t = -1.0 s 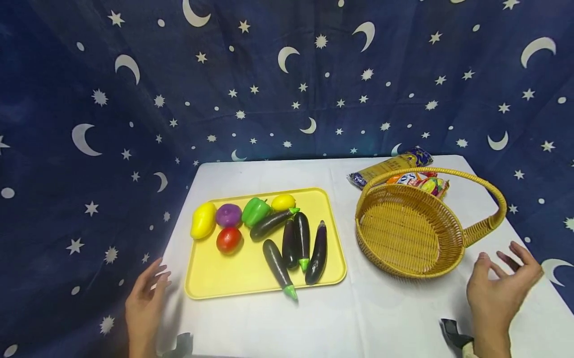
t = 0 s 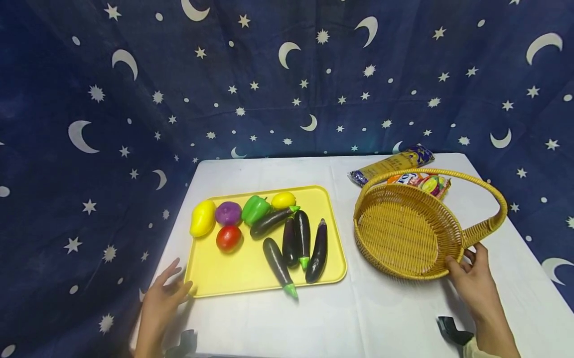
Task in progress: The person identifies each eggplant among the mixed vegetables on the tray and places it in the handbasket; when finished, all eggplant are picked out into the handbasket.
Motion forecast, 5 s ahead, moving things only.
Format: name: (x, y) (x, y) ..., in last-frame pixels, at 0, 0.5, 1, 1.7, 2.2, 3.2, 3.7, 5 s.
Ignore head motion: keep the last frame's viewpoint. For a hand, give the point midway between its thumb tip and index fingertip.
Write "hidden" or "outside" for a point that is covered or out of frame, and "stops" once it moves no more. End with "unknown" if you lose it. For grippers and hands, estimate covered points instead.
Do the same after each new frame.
wicker basket with handle: (410, 230) (406, 232) (404, 233) (401, 237) stops
dark purple eggplant: (278, 266) (278, 266) (278, 266) (278, 266) (278, 266) (268, 258) (262, 254) (393, 239)
right hand: (465, 246) (462, 246) (461, 248) (456, 251) (498, 256) (258, 256) (263, 259) (388, 224)

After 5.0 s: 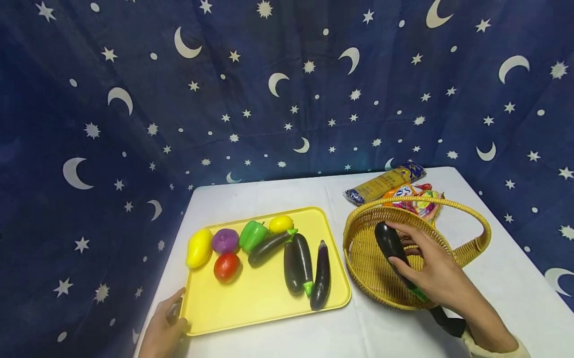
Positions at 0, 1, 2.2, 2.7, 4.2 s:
dark purple eggplant: (396, 256) hidden (378, 233) (385, 239) (390, 244)
right hand: (390, 241) (375, 225) (376, 228) (380, 227) (268, 249)

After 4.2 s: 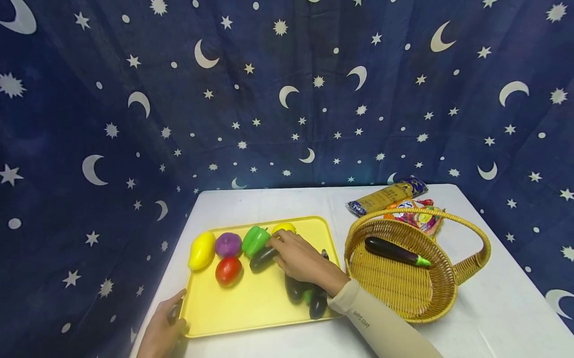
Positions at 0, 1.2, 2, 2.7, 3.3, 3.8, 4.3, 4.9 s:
dark purple eggplant: (265, 258) (267, 259) (272, 241) (309, 249) (370, 261) (393, 251) (390, 245) (386, 245)
right hand: (272, 254) (275, 252) (275, 242) (313, 252) (373, 265) (396, 252) (396, 245) (394, 245)

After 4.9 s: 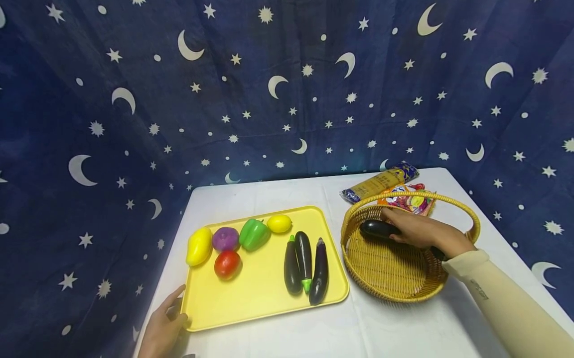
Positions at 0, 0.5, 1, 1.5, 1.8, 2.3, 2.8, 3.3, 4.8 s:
dark purple eggplant: (381, 230) (376, 233) (375, 240) (377, 243) (378, 245) (395, 260) stops
dark purple eggplant: (320, 272) (320, 272) (320, 272) (320, 272) (320, 272) (320, 272) (320, 272) (320, 272) (308, 281)
right hand: (389, 231) (382, 237) (380, 240) (382, 241) (383, 240) (379, 241) (348, 264) (324, 258) (312, 271)

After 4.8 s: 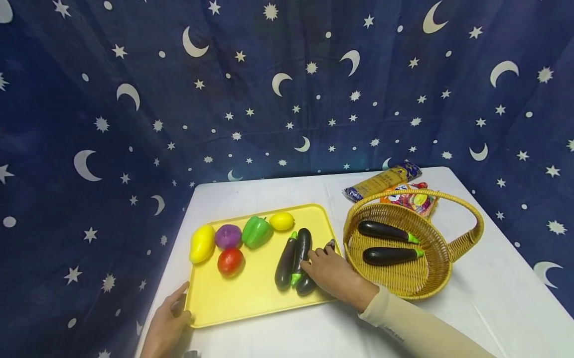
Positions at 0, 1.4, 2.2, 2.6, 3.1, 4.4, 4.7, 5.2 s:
dark purple eggplant: (312, 277) (304, 267) (327, 242) (355, 240) (376, 230) hidden (372, 227) (371, 227)
dark purple eggplant: (286, 263) (264, 252) stops
right hand: (314, 269) (311, 268) (329, 251) (354, 246) (380, 238) (390, 233) (379, 231) (381, 232)

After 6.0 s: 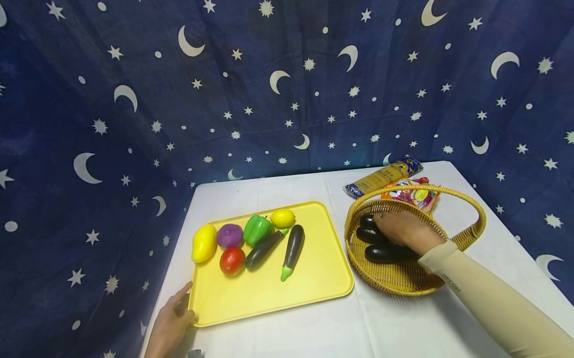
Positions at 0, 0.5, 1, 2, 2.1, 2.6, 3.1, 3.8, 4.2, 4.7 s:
dark purple eggplant: (372, 223) (391, 228) stops
dark purple eggplant: (294, 251) (294, 251) (294, 251) (292, 255) (293, 255) (290, 255) (288, 260) (279, 254) (283, 251) (320, 246)
right hand: (386, 230) (382, 234) (315, 241) (291, 235) (292, 238) (296, 246) (293, 252) (287, 253) (288, 254) (324, 250)

